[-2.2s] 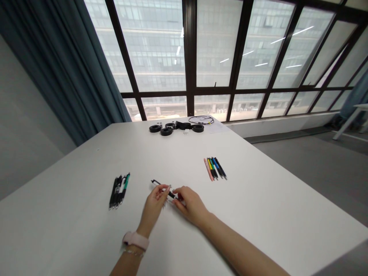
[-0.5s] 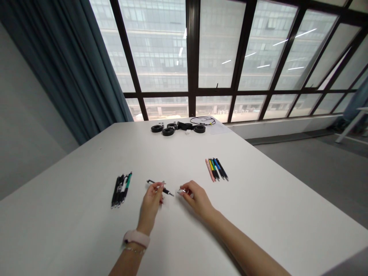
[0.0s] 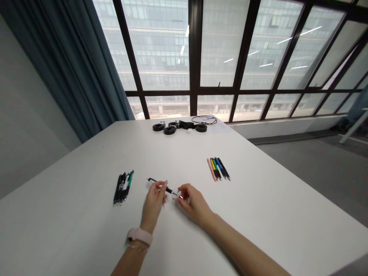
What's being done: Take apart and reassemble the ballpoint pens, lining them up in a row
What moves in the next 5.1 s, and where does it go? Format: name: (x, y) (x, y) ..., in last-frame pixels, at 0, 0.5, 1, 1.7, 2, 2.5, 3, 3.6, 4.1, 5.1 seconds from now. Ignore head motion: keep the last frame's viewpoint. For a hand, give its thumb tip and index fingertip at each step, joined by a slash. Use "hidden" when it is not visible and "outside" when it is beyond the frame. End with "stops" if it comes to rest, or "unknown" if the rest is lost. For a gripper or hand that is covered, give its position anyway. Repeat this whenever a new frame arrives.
small silver pen tip cone: (180, 196) (180, 197) (180, 196) (183, 187) (184, 189) (182, 190) (182, 189) (181, 187) (182, 186) (180, 188)
left hand: (167, 184)/(164, 184) (171, 186)/(168, 186) (170, 186)/(168, 186) (170, 185)/(171, 184) (171, 186)/(171, 186) (172, 188)/(168, 186) (171, 187)/(168, 186) (169, 185)/(165, 184) (167, 184)/(164, 184) (169, 185)/(167, 186)
right hand: (180, 200)/(179, 192) (180, 199)/(180, 196) (178, 199)/(177, 195) (183, 187)/(184, 186) (183, 183)/(185, 196) (181, 187)/(184, 195) (180, 191)/(184, 192) (183, 189)/(183, 186) (184, 188)/(183, 186) (181, 189)/(180, 190)

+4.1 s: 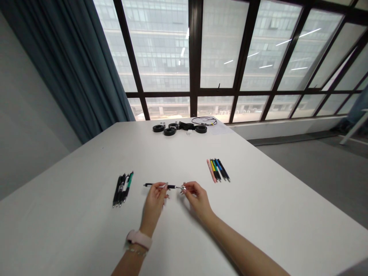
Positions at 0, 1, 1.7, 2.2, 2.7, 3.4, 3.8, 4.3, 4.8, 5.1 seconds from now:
left hand: (167, 186)/(164, 186) (169, 187)/(167, 187) (171, 190)/(170, 188) (171, 190)/(170, 189) (171, 189)/(164, 178) (173, 189)/(169, 188) (171, 188)/(167, 188) (167, 187)/(166, 188) (170, 188)/(168, 190) (170, 189)/(169, 191)
right hand: (184, 190)/(183, 187) (181, 191)/(180, 191) (182, 188)/(182, 197) (182, 187)/(182, 202) (180, 192)/(181, 195) (182, 189)/(182, 188) (181, 191)/(181, 193) (180, 191)/(180, 188) (181, 189)/(181, 197) (182, 186)/(181, 202)

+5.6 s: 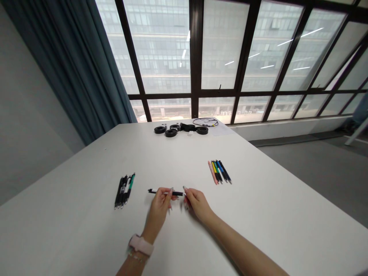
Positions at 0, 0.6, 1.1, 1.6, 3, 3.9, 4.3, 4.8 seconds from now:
right hand: (185, 188)/(185, 203) (185, 189)/(183, 194) (185, 192)/(184, 187) (184, 190)/(184, 198) (184, 189)/(184, 195) (184, 188)/(185, 204) stops

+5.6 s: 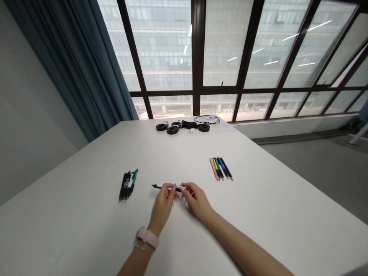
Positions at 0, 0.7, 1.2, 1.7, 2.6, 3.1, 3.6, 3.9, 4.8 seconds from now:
black and white ballpoint pen: (170, 189) (197, 173) (210, 169) stops
left hand: (175, 187)/(174, 189) (175, 186)/(175, 181) (177, 187)/(177, 184) (177, 187)/(178, 184) (178, 189)/(179, 185) (179, 188)/(178, 198) (179, 188)/(178, 200) (178, 188)/(178, 198) (138, 191)/(130, 186)
right hand: (183, 189)/(182, 190) (202, 177)/(199, 174) (214, 173)/(210, 169) (214, 176)/(211, 173) (212, 175)/(212, 174) (201, 179)/(202, 185) (187, 193)/(191, 201) stops

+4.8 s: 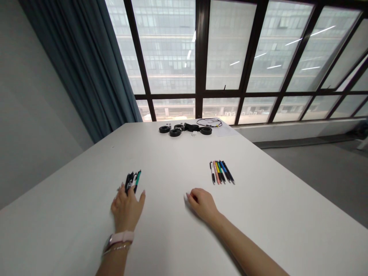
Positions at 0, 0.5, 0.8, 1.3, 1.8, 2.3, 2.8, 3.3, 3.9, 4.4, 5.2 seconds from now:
green and black ballpoint pen: (137, 181) (137, 182) (143, 182) (148, 181) (190, 189) (190, 184) (175, 190) (172, 194) stops
left hand: (141, 192)/(133, 187) (140, 192)/(132, 188) (142, 191)/(136, 190) (146, 191)/(143, 194) (179, 198)/(178, 201) (188, 201)/(189, 200) (179, 190)/(180, 191) (175, 189)/(175, 196) (175, 188)/(171, 205) stops
right hand: (190, 195)/(192, 203) (189, 195)/(192, 204) (189, 196)/(192, 203) (189, 195)/(193, 203) (189, 189)/(189, 200) (190, 188)/(190, 194) (188, 188)/(187, 200) (190, 187)/(193, 202) (189, 189)/(191, 203) (190, 188)/(185, 187) (189, 189)/(185, 186)

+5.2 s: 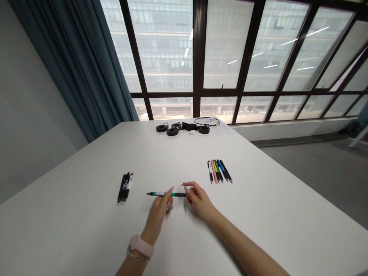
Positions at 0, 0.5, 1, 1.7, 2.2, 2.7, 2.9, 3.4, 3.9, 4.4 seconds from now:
green and black ballpoint pen: (167, 194) (166, 193) (166, 194) (166, 193) (165, 193) (162, 189) (158, 189) (150, 188) (167, 193) (171, 196)
left hand: (172, 188)/(168, 205) (172, 188)/(167, 204) (171, 188)/(167, 204) (170, 189)/(166, 204) (170, 188)/(172, 196) (173, 188)/(173, 187) (168, 187)/(168, 186) (157, 184)/(159, 187) (174, 191)/(172, 190) (179, 196)/(174, 202)
right hand: (186, 189)/(183, 185) (184, 190)/(183, 187) (185, 189)/(183, 182) (184, 190)/(181, 193) (184, 190)/(186, 198) (185, 189)/(187, 197) (186, 189)/(188, 195) (190, 186)/(192, 191) (194, 190)/(192, 191) (190, 193)/(190, 196)

